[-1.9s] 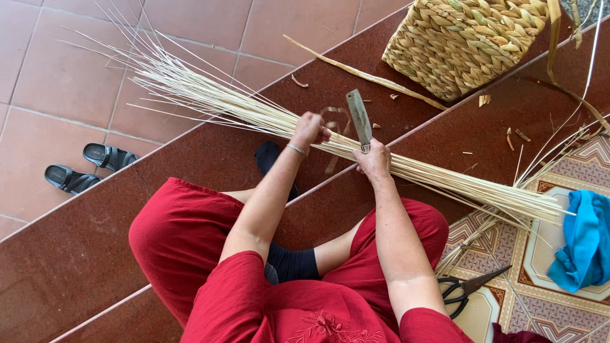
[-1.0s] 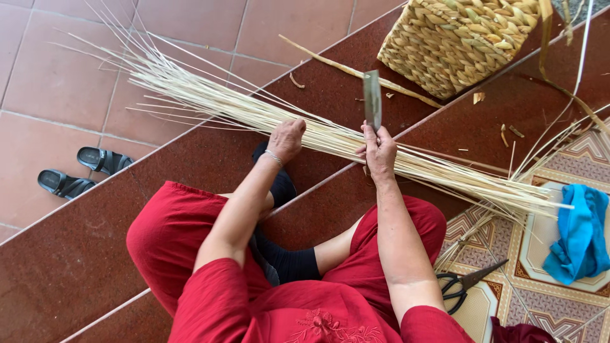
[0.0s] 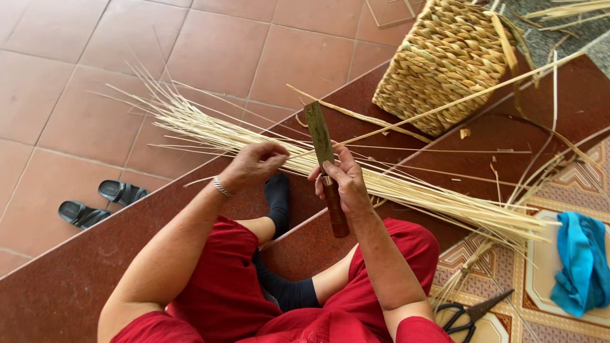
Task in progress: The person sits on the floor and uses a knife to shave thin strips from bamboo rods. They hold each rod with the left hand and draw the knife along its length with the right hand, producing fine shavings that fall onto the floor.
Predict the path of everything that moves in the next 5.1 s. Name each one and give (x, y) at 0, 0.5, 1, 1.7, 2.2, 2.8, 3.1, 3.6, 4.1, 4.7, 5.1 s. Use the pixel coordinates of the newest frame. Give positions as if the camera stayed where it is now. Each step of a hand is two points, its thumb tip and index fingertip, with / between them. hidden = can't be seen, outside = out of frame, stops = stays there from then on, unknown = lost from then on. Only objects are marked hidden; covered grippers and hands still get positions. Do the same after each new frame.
knife with wooden handle: (326, 171) (323, 175) (326, 172) (344, 159) (339, 160) (331, 163) (350, 157) (320, 170) (356, 152) (378, 144) (373, 148)
single thin bamboo strip: (367, 135) (352, 143) (344, 147) (330, 150) (327, 148) (339, 145) (307, 135) (312, 150) (312, 148) (284, 155) (272, 159)
left hand: (283, 160)/(286, 157) (305, 165)/(303, 161) (303, 168)/(301, 166) (293, 166)/(293, 164) (298, 163)/(297, 161) (291, 160)/(290, 159) (277, 151)/(276, 151) (296, 159)/(296, 155) (285, 162)/(284, 160) (279, 161)/(283, 156) (276, 161)/(278, 159)
right hand: (327, 162)/(325, 144) (321, 167)/(321, 155) (328, 167)/(328, 156) (344, 153)/(348, 145) (339, 155)/(341, 145) (329, 158)/(328, 147) (350, 149)/(348, 139) (319, 164)/(320, 149) (356, 146)/(359, 132) (378, 140)/(382, 128) (373, 142)/(377, 131)

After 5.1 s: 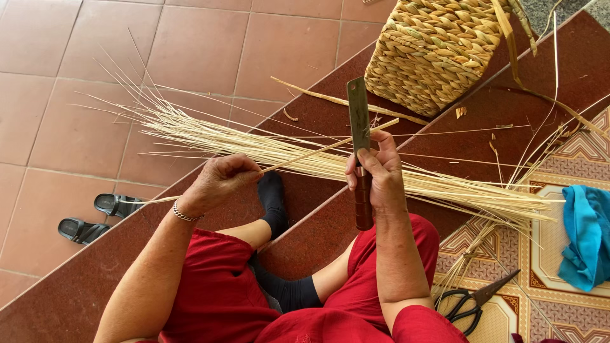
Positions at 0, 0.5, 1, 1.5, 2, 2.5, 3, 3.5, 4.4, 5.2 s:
knife with wooden handle: (361, 154) (362, 160) (325, 174) (310, 183) (326, 172) (344, 161) (327, 169) (361, 152) (280, 176) (274, 182)
single thin bamboo strip: (253, 175) (248, 169) (234, 186) (278, 172) (272, 173) (251, 176) (226, 191) (202, 185) (219, 180) (265, 159)
left hand: (259, 176)/(261, 173) (259, 165)/(261, 161) (277, 172)/(280, 167) (282, 172)/(286, 169) (276, 176)/(281, 174) (252, 179)/(257, 176) (261, 180)/(263, 179) (228, 178)/(230, 177) (251, 160)/(251, 156) (256, 171)/(260, 162)
right hand: (361, 149)/(364, 135) (360, 152)/(361, 131) (324, 169)/(321, 147) (308, 177)/(306, 158) (325, 166)/(323, 150) (344, 153)/(344, 136) (324, 162)/(325, 148) (363, 144)/(364, 132) (276, 168)/(269, 145) (268, 176)/(263, 163)

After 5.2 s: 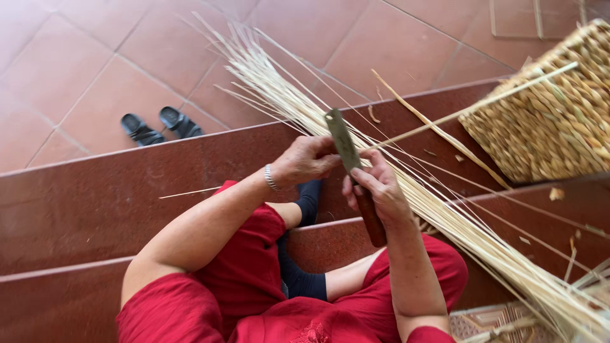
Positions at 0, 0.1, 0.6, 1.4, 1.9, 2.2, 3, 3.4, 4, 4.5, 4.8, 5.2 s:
knife with wooden handle: (356, 177) (360, 180) (396, 172) (385, 171) (365, 175) (371, 173) (356, 180) (393, 170) (445, 168) (414, 174) (413, 170) (374, 176)
single thin bamboo strip: (357, 152) (361, 154) (361, 157) (347, 156) (382, 151) (360, 157) (330, 169) (302, 164) (249, 158) (296, 143) (290, 125) (286, 99)
left hand: (344, 159)/(350, 153) (345, 162)/(353, 156) (347, 163)/(347, 163) (333, 162)/(332, 159) (333, 166)/(335, 161) (327, 167)/(327, 165) (336, 168)/(338, 166) (317, 166)/(320, 164) (295, 154)/(298, 151) (295, 145)/(298, 141) (308, 135)/(302, 137) (297, 104)/(305, 102)
right hand: (354, 170)/(352, 155) (358, 171)/(356, 155) (394, 162)/(397, 156) (384, 163)/(387, 146) (365, 169)/(366, 158) (372, 168)/(374, 156) (356, 175)/(358, 164) (394, 164)/(396, 153) (454, 159)/(461, 134) (420, 164)/(415, 135) (422, 160)/(419, 132) (379, 168)/(379, 141)

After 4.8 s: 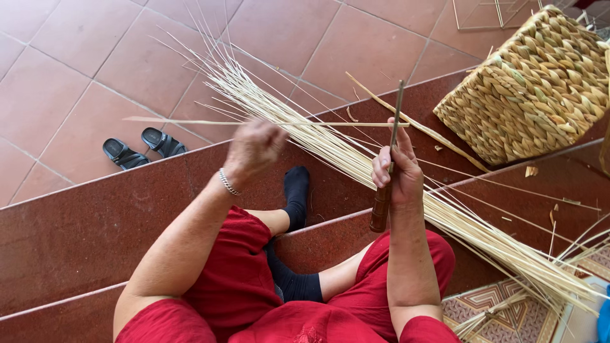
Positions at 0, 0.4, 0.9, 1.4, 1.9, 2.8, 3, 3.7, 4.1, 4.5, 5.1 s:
knife with wooden handle: (391, 157) (355, 166) (365, 168) (344, 178) (358, 169) (353, 168) (355, 169) (391, 160) (356, 168) (356, 168) (363, 164)
single thin bamboo strip: (267, 123) (261, 98) (317, 98) (407, 133) (375, 139) (346, 148) (343, 149) (357, 145) (352, 146) (359, 147) (366, 141)
left hand: (286, 132)/(281, 134) (272, 102)/(280, 100) (305, 130)/(314, 129) (324, 160)/(330, 152) (308, 166)/(309, 164) (303, 165)/(302, 165) (297, 166)/(298, 166) (277, 164)/(276, 166) (311, 165)/(311, 163) (300, 166)/(304, 165) (320, 165)/(323, 144)
right hand: (398, 146)/(393, 120) (358, 158)/(356, 131) (365, 162)/(360, 135) (343, 170)/(343, 152) (358, 158)/(358, 145) (353, 159)/(356, 147) (355, 158)/(357, 146) (393, 148)/(397, 140) (354, 159)/(358, 145) (357, 157)/(358, 146) (364, 154)/(367, 140)

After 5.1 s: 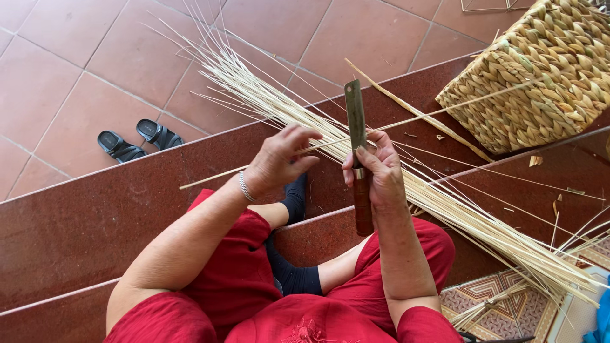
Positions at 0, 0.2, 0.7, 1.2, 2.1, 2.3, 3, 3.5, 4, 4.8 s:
knife with wooden handle: (359, 158) (356, 162) (374, 153) (355, 160) (389, 154) (390, 152) (383, 156) (435, 149) (361, 163) (371, 157)
single thin bamboo strip: (362, 134) (348, 141) (341, 140) (373, 134) (334, 146) (315, 153) (341, 145) (344, 144) (341, 122) (319, 149)
left hand: (315, 161)/(318, 139) (320, 157)/(325, 146) (297, 130)/(293, 135) (317, 158)/(321, 147) (281, 162)/(284, 160) (280, 166)/(285, 162) (285, 163)/(290, 164) (266, 162)/(268, 161) (303, 150)/(307, 148) (296, 159)/(299, 160)
right hand: (361, 147)/(363, 134) (359, 150)/(359, 138) (378, 139)/(379, 133) (355, 150)/(355, 138) (391, 142)/(394, 132) (394, 141)/(398, 132) (385, 144)/(388, 133) (441, 137)/(445, 131) (362, 155)/(364, 127) (372, 145)/(372, 134)

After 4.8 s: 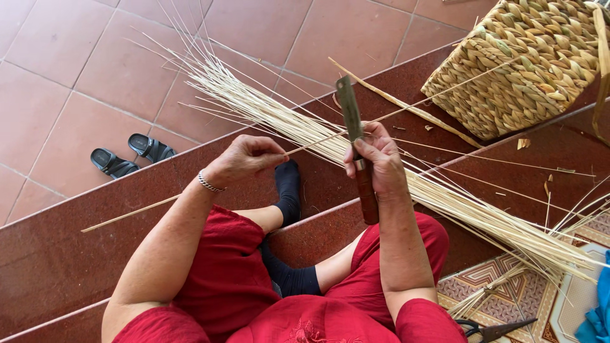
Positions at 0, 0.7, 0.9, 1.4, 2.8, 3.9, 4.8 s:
knife with wooden handle: (357, 151) (347, 155) (317, 171) (346, 155) (313, 173) (358, 148) (319, 170)
single thin bamboo strip: (305, 147) (362, 113) (358, 116) (354, 124) (353, 120) (379, 102) (370, 105)
left hand: (283, 159)/(287, 160) (290, 151)/(292, 147) (298, 154)/(301, 144) (285, 159)/(284, 156) (294, 157)/(298, 149) (278, 148)/(280, 144) (296, 160)/(297, 155)
right hand: (357, 139)/(356, 128) (343, 143)/(343, 124) (313, 161)/(311, 145) (345, 143)/(344, 130) (309, 162)/(308, 149) (360, 133)/(354, 110) (315, 158)/(316, 145)

